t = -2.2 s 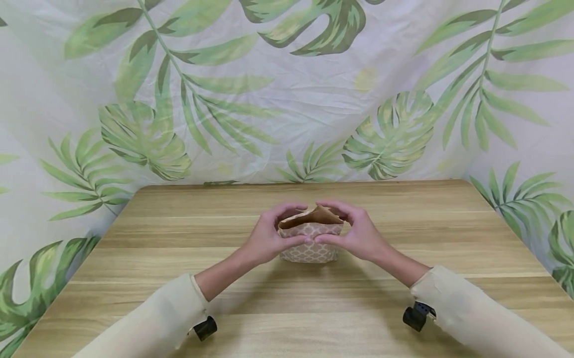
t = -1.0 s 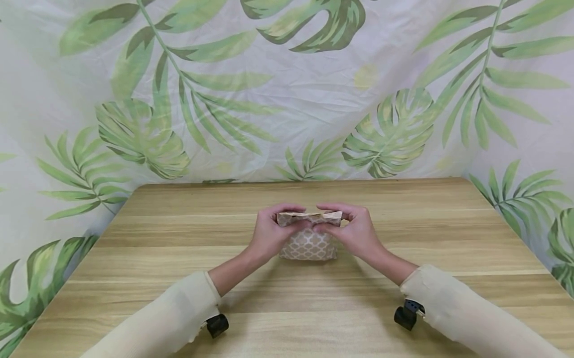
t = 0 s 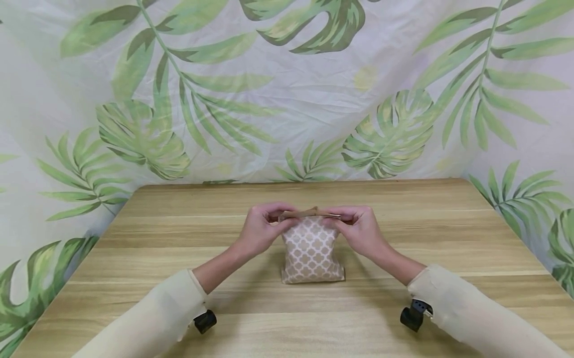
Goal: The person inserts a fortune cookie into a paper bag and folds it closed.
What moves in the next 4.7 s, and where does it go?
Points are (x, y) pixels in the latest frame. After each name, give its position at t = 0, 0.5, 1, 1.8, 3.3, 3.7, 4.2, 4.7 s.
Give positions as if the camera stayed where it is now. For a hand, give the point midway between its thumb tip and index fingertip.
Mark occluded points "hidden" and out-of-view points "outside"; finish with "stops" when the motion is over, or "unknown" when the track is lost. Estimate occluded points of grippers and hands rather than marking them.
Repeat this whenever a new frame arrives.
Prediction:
left hand: (289, 217) (285, 218) (283, 218) (279, 221) (309, 218) (309, 220) (304, 221) (314, 218)

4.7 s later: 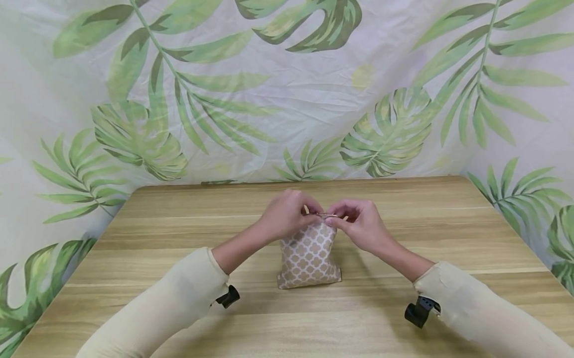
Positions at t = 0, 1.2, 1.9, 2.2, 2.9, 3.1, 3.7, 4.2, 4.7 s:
brown paper bag with white lattice pattern: (309, 254) (313, 254) (312, 259) (309, 264) (308, 269) (308, 270) stops
left hand: (312, 218) (295, 223) (285, 224) (284, 226) (281, 234) (282, 235) (285, 234) (294, 236) (296, 239)
right hand: (315, 217) (322, 219) (320, 224) (315, 229) (310, 233) stops

